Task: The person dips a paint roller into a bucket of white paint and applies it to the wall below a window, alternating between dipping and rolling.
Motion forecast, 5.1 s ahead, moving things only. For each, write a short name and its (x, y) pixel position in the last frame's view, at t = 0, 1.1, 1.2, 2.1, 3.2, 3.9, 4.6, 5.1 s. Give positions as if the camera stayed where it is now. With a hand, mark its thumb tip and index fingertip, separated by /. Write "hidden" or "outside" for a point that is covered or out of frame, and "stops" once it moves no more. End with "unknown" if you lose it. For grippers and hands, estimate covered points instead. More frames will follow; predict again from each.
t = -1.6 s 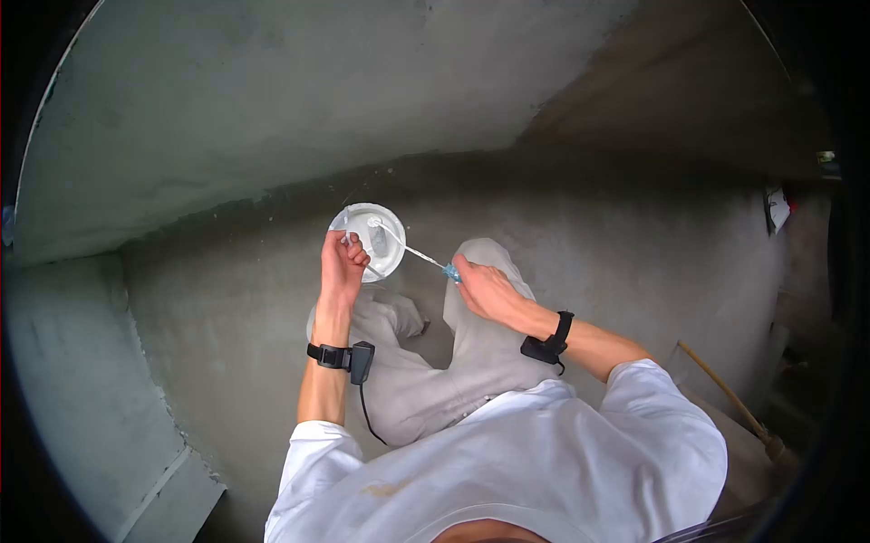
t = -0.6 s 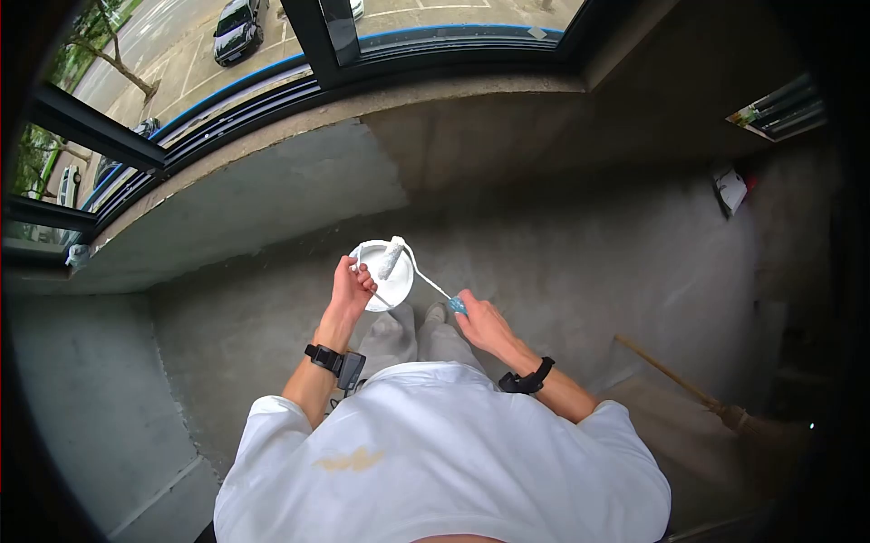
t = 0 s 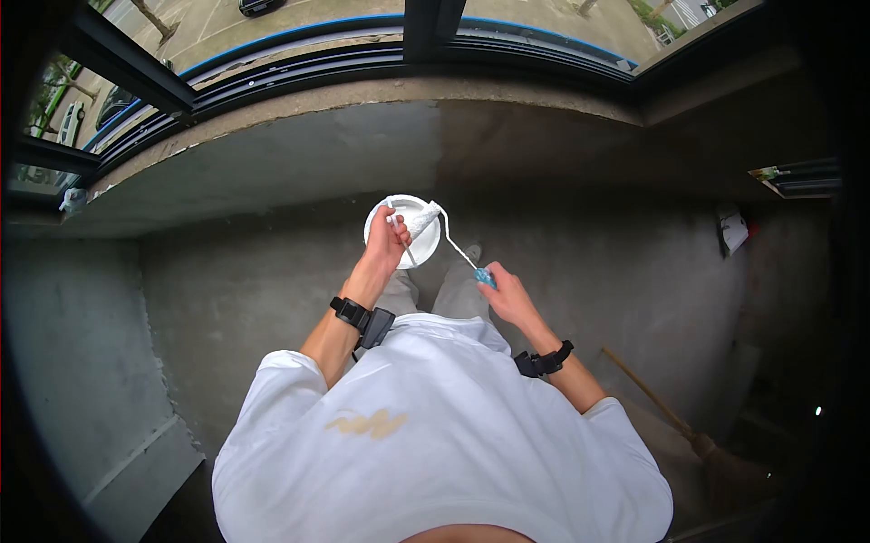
small white paint bucket: (405, 231) (374, 211) (374, 212) (320, 251) (302, 319) (299, 316) (298, 325) (291, 326)
small paint roller with blue handle: (449, 238) (416, 212) (421, 210) (483, 117) (479, 134) (478, 141) (483, 140) (459, 156)
left hand: (393, 208)/(398, 220) (351, 191)/(368, 198) (349, 190)/(365, 197) (292, 246)/(297, 251) (289, 327)/(277, 325) (287, 326)/(275, 323) (287, 334)/(272, 331) (272, 333)/(266, 333)
right hand: (483, 283)/(488, 276) (448, 257)/(454, 253) (451, 256)/(455, 254) (492, 166)/(488, 172) (486, 173)/(484, 178) (486, 177)/(483, 182) (489, 180)/(486, 187) (462, 176)/(461, 183)

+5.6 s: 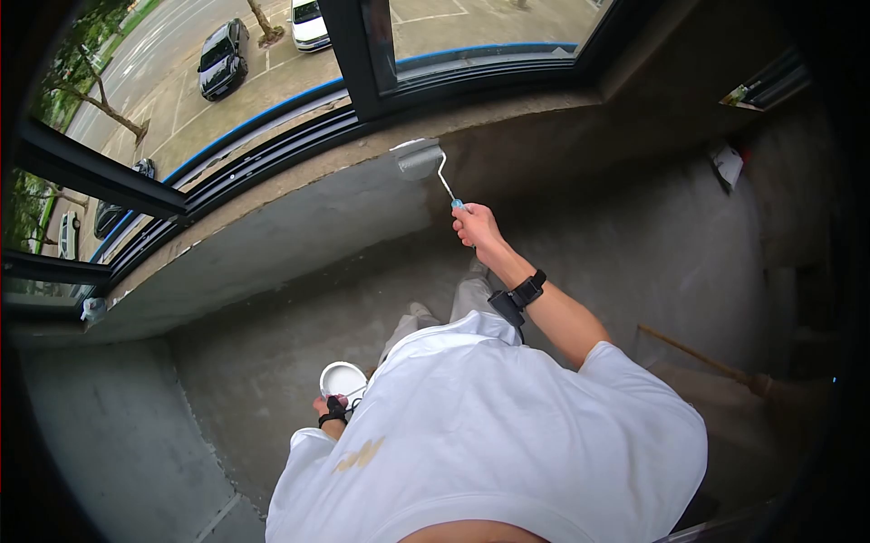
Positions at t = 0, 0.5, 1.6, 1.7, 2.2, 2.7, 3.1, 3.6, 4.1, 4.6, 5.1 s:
small white paint bucket: (344, 386) (344, 386) (347, 385) (345, 377) (336, 367) (347, 374) (353, 376) (349, 383) (347, 370) (339, 357) (345, 336)
small paint roller with blue handle: (442, 178) (437, 195) (446, 183) (447, 187) (451, 197) (458, 175) (456, 182) (460, 187) (467, 172) (468, 172) (485, 166)
left hand: (323, 393)/(324, 394) (318, 400)/(326, 399) (320, 396)/(328, 399) (317, 390)/(325, 393) (306, 378)/(315, 382) (321, 381)/(325, 387) (326, 386)/(332, 392) (323, 390)/(330, 397) (321, 377)/(326, 384) (315, 359)/(319, 366) (323, 330)/(326, 338)
right hand: (456, 210)/(455, 217) (444, 213)/(444, 221) (461, 208)/(460, 215) (459, 207)/(459, 215) (455, 207)/(455, 214) (475, 204)/(476, 209) (468, 203)/(467, 208) (471, 207)/(471, 213) (486, 206)/(484, 212) (489, 205)/(489, 211) (506, 206)/(502, 211)

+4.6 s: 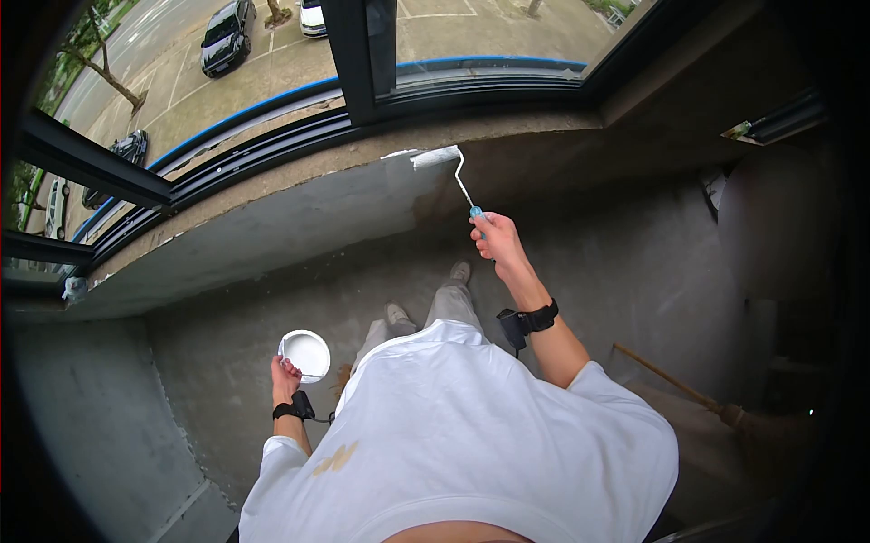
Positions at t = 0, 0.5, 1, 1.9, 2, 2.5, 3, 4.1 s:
small white paint bucket: (304, 356) (313, 335) (348, 285) (459, 239) (460, 243) (440, 263) (428, 268) (382, 269)
small paint roller with blue handle: (459, 182) (478, 178) (427, 254) (474, 248) (479, 250) (479, 265) (468, 269) (460, 228)
left hand: (280, 355)/(284, 363) (291, 327)/(294, 336) (325, 269)/(329, 279) (434, 221)/(440, 230) (436, 224)/(442, 233) (418, 237)/(422, 248) (402, 242)/(404, 253) (355, 260)/(359, 269)
right hand: (477, 218)/(476, 225) (495, 221)/(490, 226) (464, 281)/(466, 289) (500, 261)/(504, 266) (508, 267)/(511, 272) (511, 293)/(517, 290) (505, 301)/(510, 297) (478, 255)/(478, 261)

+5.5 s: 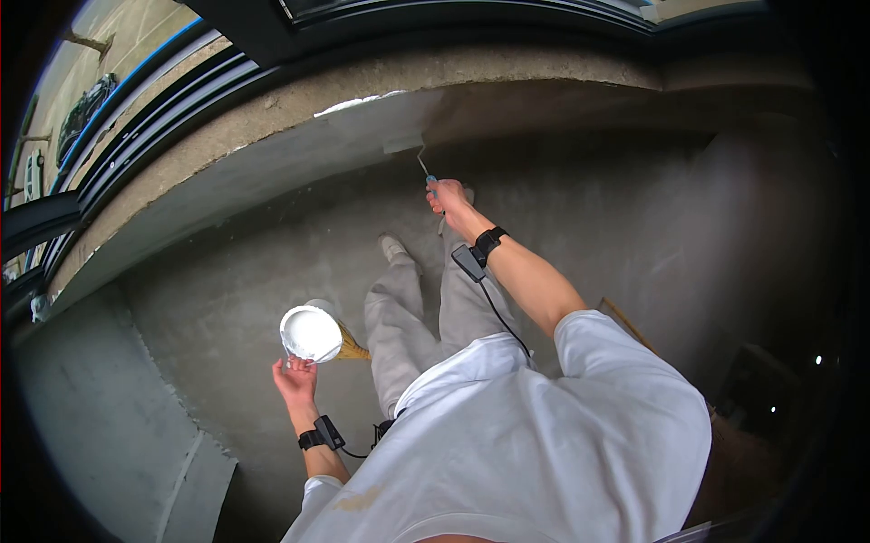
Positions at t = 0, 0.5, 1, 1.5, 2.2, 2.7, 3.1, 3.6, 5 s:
small white paint bucket: (311, 333) (319, 344) (322, 352) (321, 353) (313, 345) (328, 340) (311, 321) (323, 316) (327, 351)
small paint roller with blue handle: (423, 164) (431, 165) (419, 165) (416, 166) (420, 162) (409, 168) (409, 169) (417, 195) (420, 175)
left hand: (280, 359)/(290, 361) (291, 366)/(300, 371) (295, 376)/(305, 381) (295, 380)/(304, 385) (287, 371)/(296, 376) (302, 364)/(308, 366) (292, 340)/(298, 342) (303, 335)/(308, 332) (298, 362)/(307, 367)
right hand: (430, 182)/(429, 190) (442, 191)/(440, 198) (426, 184)/(425, 191) (421, 179)/(421, 186) (429, 176)/(430, 185) (417, 184)/(416, 190) (421, 189)/(420, 195) (428, 216)/(427, 221) (428, 192)/(428, 201)

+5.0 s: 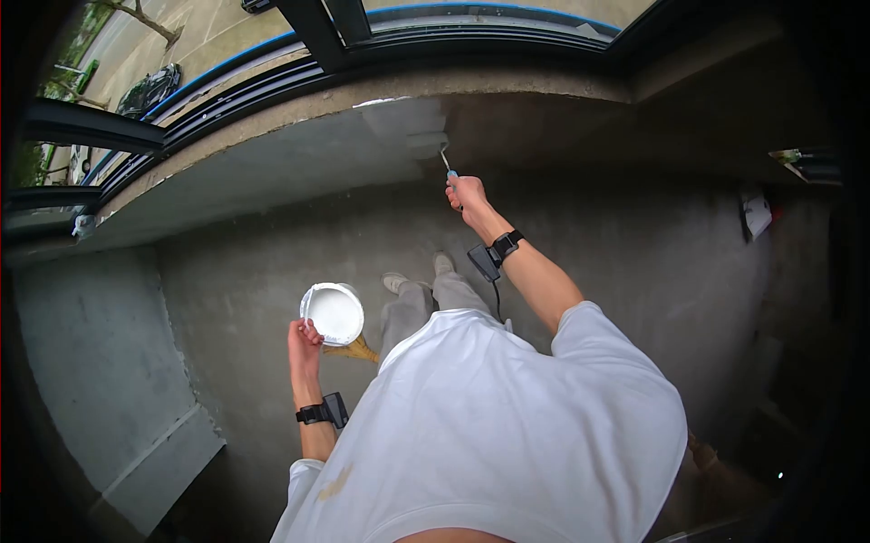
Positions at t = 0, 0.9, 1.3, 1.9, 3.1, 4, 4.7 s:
small white paint bucket: (332, 314) (325, 309) (321, 308) (315, 307) (376, 226) (436, 192) (422, 194)
small paint roller with blue handle: (444, 160) (444, 152) (445, 147) (440, 147) (460, 190) (472, 203) (476, 179)
left hand: (301, 319)/(309, 325) (295, 308)/(302, 314) (293, 305)/(300, 312) (289, 304)/(294, 312) (347, 213)/(352, 223) (406, 164)/(413, 177) (389, 164)/(392, 178)
right hand: (450, 176)/(449, 184) (452, 177)/(450, 185) (455, 179)/(452, 186) (453, 179)/(452, 187) (501, 227)/(501, 231) (509, 228)/(511, 229) (529, 221)/(531, 215)

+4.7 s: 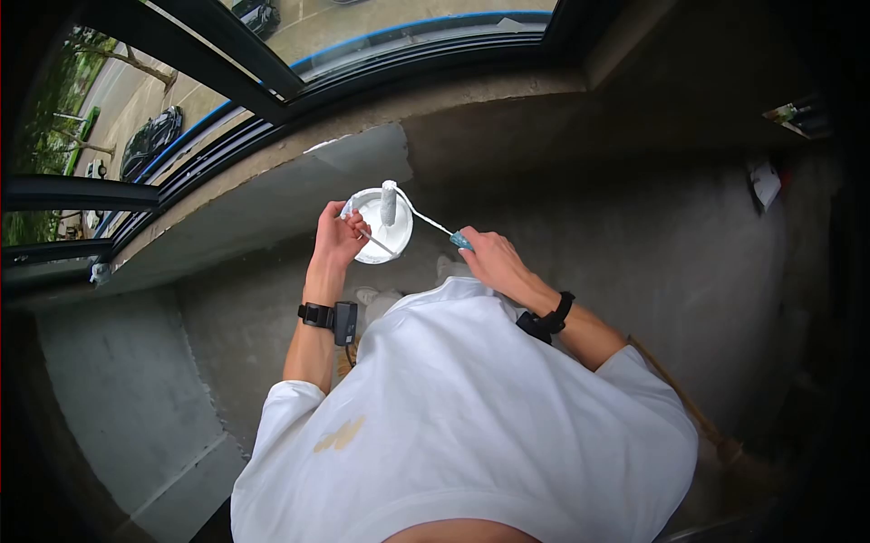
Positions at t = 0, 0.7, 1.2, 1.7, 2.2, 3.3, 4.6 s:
small white paint bucket: (377, 225) (365, 236) (329, 273) (307, 331) (310, 332) (317, 339) (319, 337)
small paint roller with blue handle: (417, 214) (441, 159) (444, 155) (441, 163) (435, 164) (432, 166) (422, 170)
left hand: (344, 203)/(348, 216) (328, 220)/(335, 230) (290, 275)/(300, 280) (274, 339)/(283, 342) (274, 351)/(281, 347) (289, 359)/(296, 359) (283, 356)/(293, 359)
right hand: (468, 250)/(471, 244) (463, 210)/(462, 213) (461, 205)/(461, 212) (455, 204)/(455, 211) (449, 203)/(449, 209) (446, 199)/(450, 204) (429, 188)/(432, 192)

